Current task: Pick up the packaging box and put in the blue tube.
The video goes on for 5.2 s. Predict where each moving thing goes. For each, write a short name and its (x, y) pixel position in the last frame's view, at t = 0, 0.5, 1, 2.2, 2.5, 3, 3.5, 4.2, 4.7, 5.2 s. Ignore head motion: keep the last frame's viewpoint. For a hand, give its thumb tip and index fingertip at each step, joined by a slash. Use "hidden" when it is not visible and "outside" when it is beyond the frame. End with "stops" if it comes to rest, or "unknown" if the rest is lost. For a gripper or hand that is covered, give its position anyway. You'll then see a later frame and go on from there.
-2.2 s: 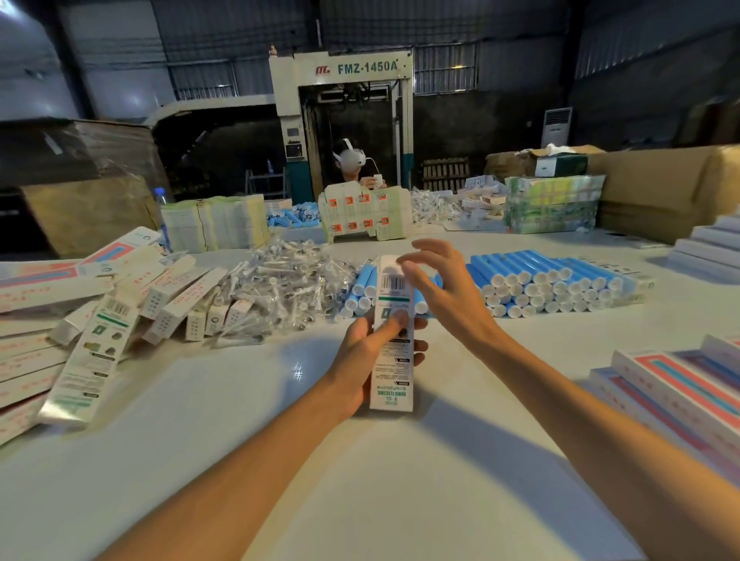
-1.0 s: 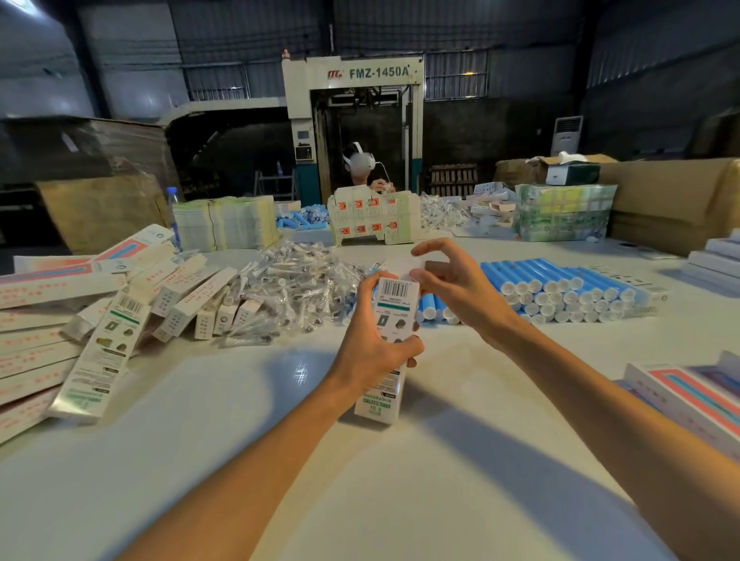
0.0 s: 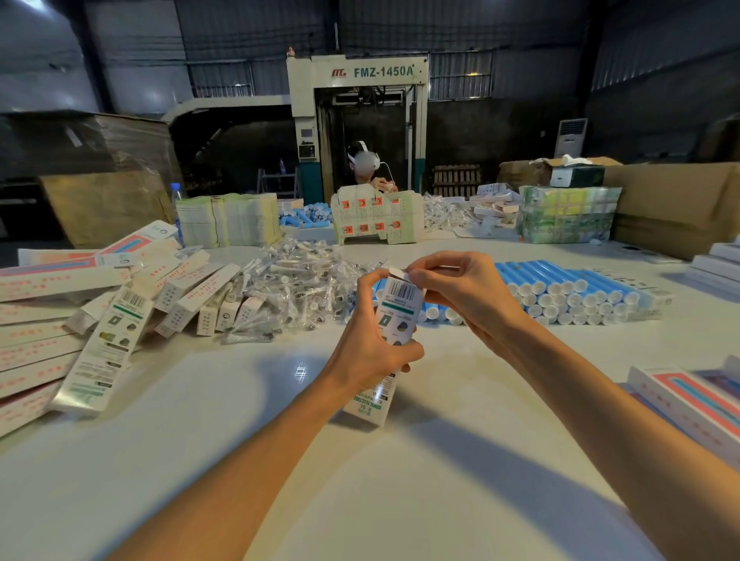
white toothbrush packaging box: (388, 345) (389, 347) (382, 347) (384, 329) (488, 298) outside outside hidden hidden hidden
left hand: (415, 347)/(395, 275) (418, 349)/(402, 277) (410, 342)/(388, 273) (377, 299)/(372, 299) (435, 343)/(434, 347) (444, 386)/(463, 386) (443, 384)/(464, 383) (375, 335)/(375, 340) (234, 285)/(216, 269) (204, 290)/(192, 280)
right hand: (413, 276)/(410, 276) (415, 280)/(413, 278) (416, 289)/(401, 280) (382, 310)/(363, 312) (486, 294)/(482, 285) outside outside (389, 325)/(390, 335) (387, 335)/(381, 340) (385, 332)/(377, 339)

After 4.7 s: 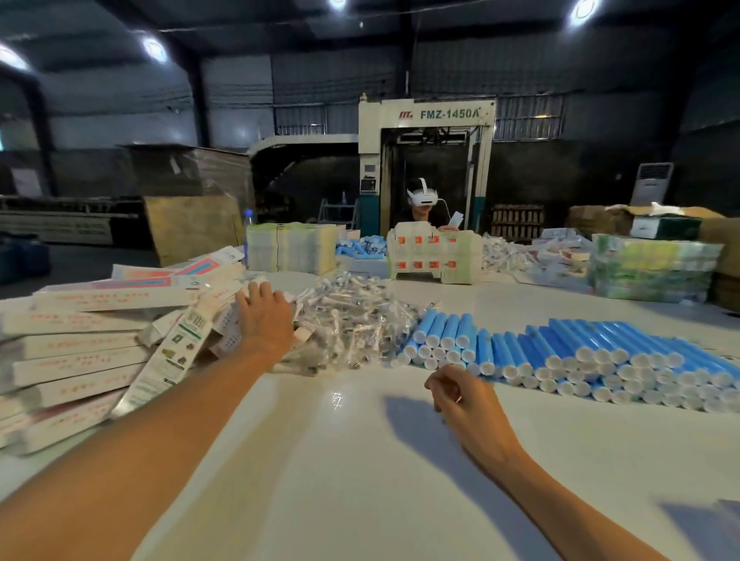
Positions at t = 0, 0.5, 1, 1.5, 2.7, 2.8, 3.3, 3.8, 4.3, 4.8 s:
white toothbrush packaging box: (234, 312) (251, 298) (341, 310) (413, 386) (421, 398) (426, 401) (429, 401) (335, 362) (298, 344) (325, 345)
blue tube: hidden hidden hidden hidden (509, 285) (507, 270) (461, 283) hidden hidden hidden
left hand: (288, 314)/(273, 297) (260, 316)/(251, 305) (326, 294)/(328, 287) (405, 363)/(429, 371) (437, 373)/(435, 359) (443, 377)/(438, 363) (442, 378)/(443, 368) (347, 338)/(350, 338) (298, 331)/(296, 330) (332, 330)/(338, 326)
right hand: (437, 388)/(429, 393) (434, 385)/(425, 392) (429, 387)/(420, 393) (470, 353)/(463, 357) (507, 287)/(506, 283) (499, 270)/(515, 260) (449, 303)/(467, 247) (406, 351)/(397, 343) (318, 361)/(319, 362) (419, 334)/(417, 338)

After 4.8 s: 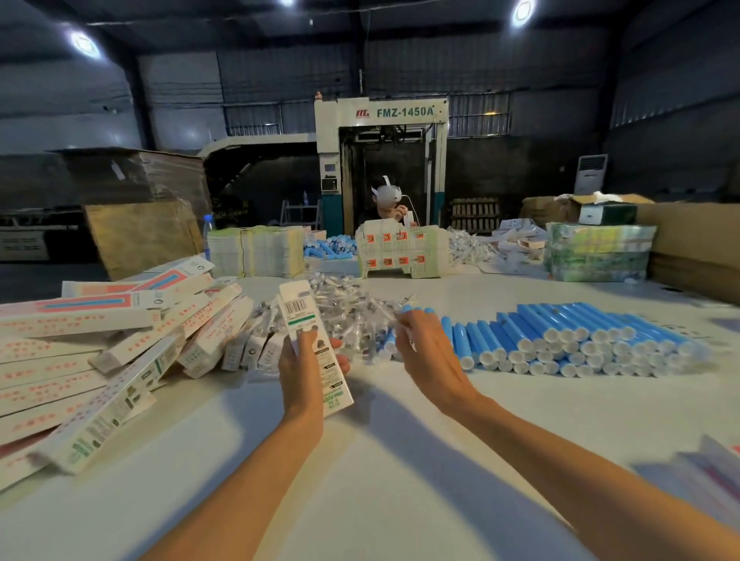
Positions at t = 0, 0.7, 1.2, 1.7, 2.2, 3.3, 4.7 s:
white toothbrush packaging box: (316, 349) (476, 384) (479, 392) (466, 384) (461, 385) (450, 405) (449, 407)
brush head in clear wrapper: (391, 316) (531, 287) (496, 299) hidden hidden hidden hidden
left hand: (313, 333)/(318, 328) (496, 368)/(485, 360) (495, 376)/(485, 363) (479, 369)/(474, 355) (474, 367)/(444, 304) (481, 408)/(467, 324) (482, 409)/(458, 323)
right hand: (400, 330)/(398, 334) (518, 291)/(553, 245) (489, 308)/(494, 282) (478, 322)/(463, 320) (464, 349)/(469, 302) (494, 325)/(475, 316) (482, 328)/(469, 322)

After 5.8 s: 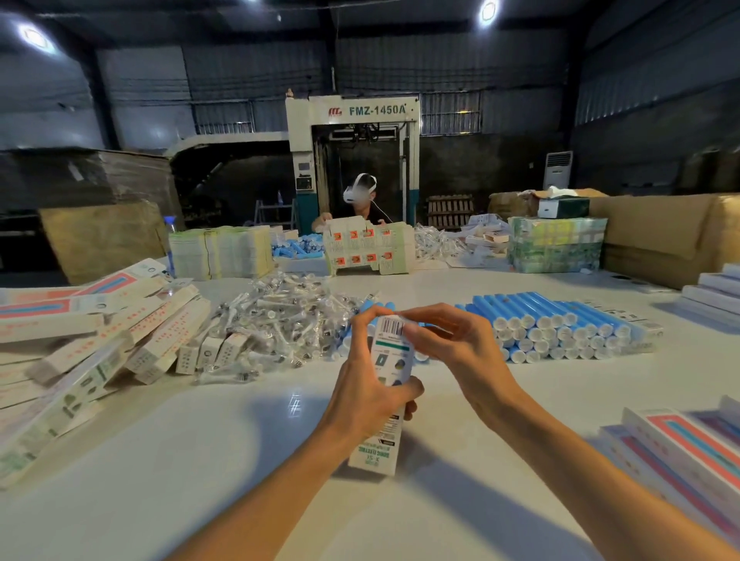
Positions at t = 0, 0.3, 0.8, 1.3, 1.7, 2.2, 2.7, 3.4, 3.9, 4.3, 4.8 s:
white toothbrush packaging box: (384, 393) (383, 393) (373, 371) (539, 319) outside outside outside hidden hidden hidden hidden
white toothbrush packaging box: (60, 405) (60, 405) (60, 405) (60, 405) (60, 405) (60, 405) (60, 405) (60, 405) (33, 393) (306, 371) (298, 388)
left hand: (411, 385)/(390, 313) (412, 386)/(387, 311) (387, 340)/(360, 331) (412, 371)/(416, 375) (428, 413)/(445, 411) (434, 422)/(453, 423) (395, 386)/(399, 379) (176, 345)/(161, 318) (107, 366)/(87, 347) (314, 324)/(316, 325) (336, 342)/(338, 352)
right hand: (406, 325)/(402, 317) (405, 328)/(401, 319) (383, 342)/(353, 361) (543, 332)/(547, 321) outside outside (401, 341)/(403, 354) (375, 365)/(375, 374) (371, 372)/(368, 381) (374, 367)/(370, 375) (387, 304)/(399, 303)

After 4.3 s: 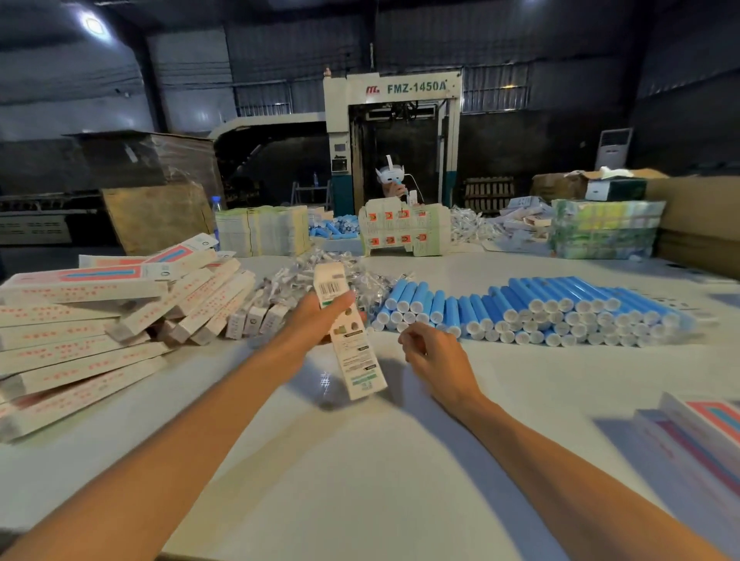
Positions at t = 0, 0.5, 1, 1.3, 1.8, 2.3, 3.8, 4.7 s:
white toothbrush packaging box: (349, 332) (339, 348) (348, 349) (359, 366) (426, 357) (419, 367) (326, 311) (422, 363)
blue tube: hidden hidden (427, 309) (458, 317) (490, 269) (480, 284) hidden hidden
left hand: (353, 296)/(354, 298) (373, 313)/(374, 324) (374, 308)/(381, 327) (363, 306)/(404, 341) (436, 303)/(461, 335) (432, 313)/(456, 354) (319, 282)/(353, 302) (419, 306)/(454, 340)
right hand: (408, 341)/(404, 348) (422, 283)/(434, 283) (429, 296)/(446, 273) (455, 305)/(454, 317) (490, 261)/(495, 259) (466, 285)/(506, 245) (349, 314)/(343, 311) (435, 266)/(450, 259)

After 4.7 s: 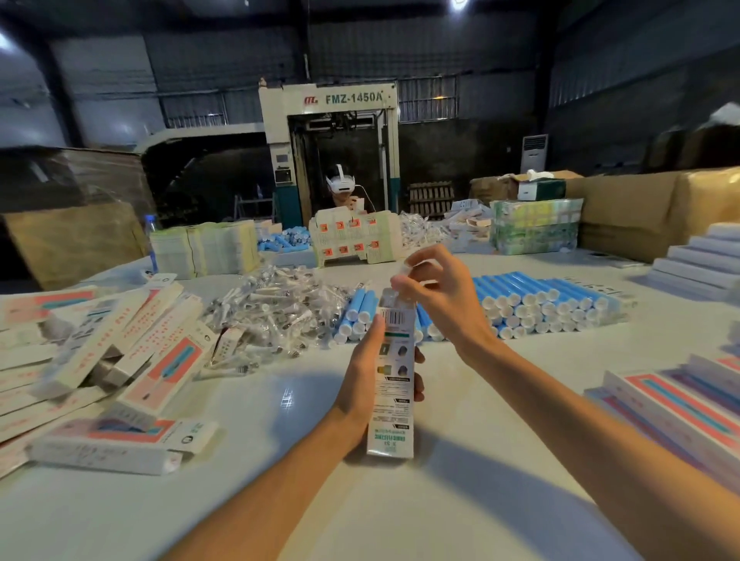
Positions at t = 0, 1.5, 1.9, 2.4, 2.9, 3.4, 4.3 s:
white toothbrush packaging box: (393, 376) (395, 390) (394, 387) (394, 388) (384, 381) (384, 374) (622, 310)
left hand: (382, 316)/(419, 346) (434, 371)/(410, 312) (430, 372)/(405, 310) (428, 374)/(402, 300) (412, 357)/(386, 309) (406, 346)/(373, 308) (444, 395)/(455, 397)
right hand: (394, 275)/(407, 267) (430, 313)/(419, 306) (425, 305)/(415, 302) (425, 309)/(416, 307) (402, 325)/(397, 307) (397, 326)/(394, 302) (611, 329)/(610, 297)

